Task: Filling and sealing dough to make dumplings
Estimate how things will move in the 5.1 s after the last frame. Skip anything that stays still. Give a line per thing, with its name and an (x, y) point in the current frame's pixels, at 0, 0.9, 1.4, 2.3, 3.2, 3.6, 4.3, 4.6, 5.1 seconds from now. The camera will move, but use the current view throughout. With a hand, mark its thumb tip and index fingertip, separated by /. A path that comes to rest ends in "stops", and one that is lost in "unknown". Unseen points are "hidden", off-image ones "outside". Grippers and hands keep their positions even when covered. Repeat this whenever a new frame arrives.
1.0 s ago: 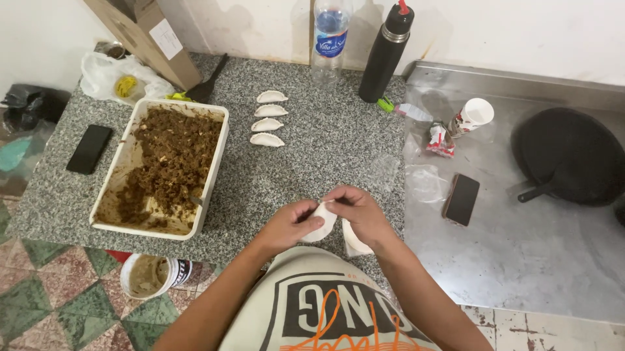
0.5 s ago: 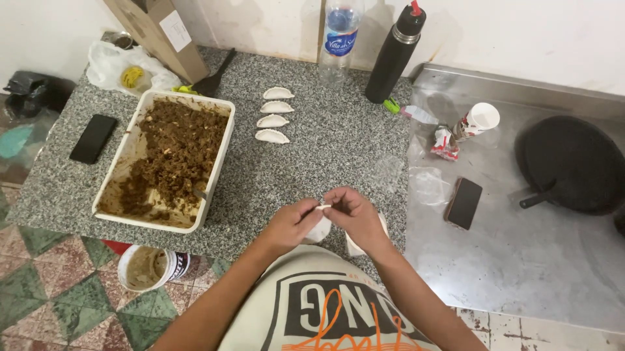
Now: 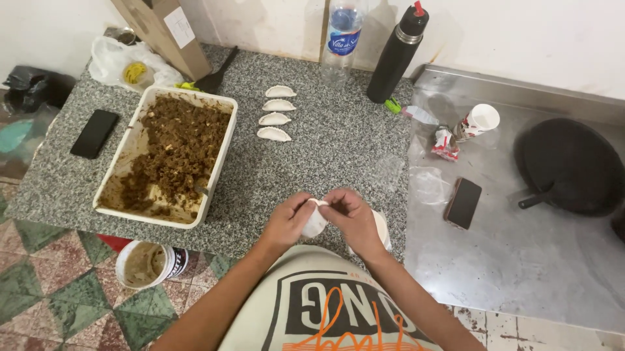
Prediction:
white filled dough dumpling: (314, 219) (307, 220) (285, 214) (231, 186) (209, 177) (198, 172) (198, 169) (197, 167) (192, 166)
left hand: (314, 203)/(321, 204) (304, 204)/(311, 205) (276, 195)/(284, 198) (235, 191)/(229, 175) (214, 190)/(207, 164) (207, 186)/(199, 163) (209, 189)/(194, 160) stops
right hand: (321, 209)/(325, 201) (310, 212)/(319, 203) (291, 208)/(298, 202) (236, 188)/(244, 184) (215, 185)/(221, 181) (204, 183)/(209, 179) (208, 182)/(214, 175) (207, 182)/(215, 180) (201, 183)/(206, 180)

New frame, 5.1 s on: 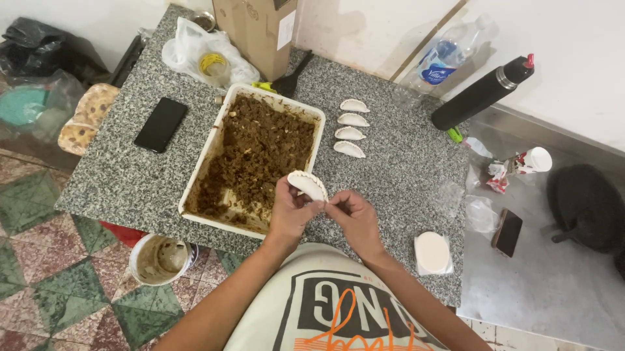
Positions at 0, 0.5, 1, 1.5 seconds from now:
white filled dough dumpling: (309, 185) (315, 196) (319, 206) (324, 211)
left hand: (320, 205)/(298, 178) (311, 193)/(308, 186) (320, 205)/(315, 195) (322, 208)/(320, 196)

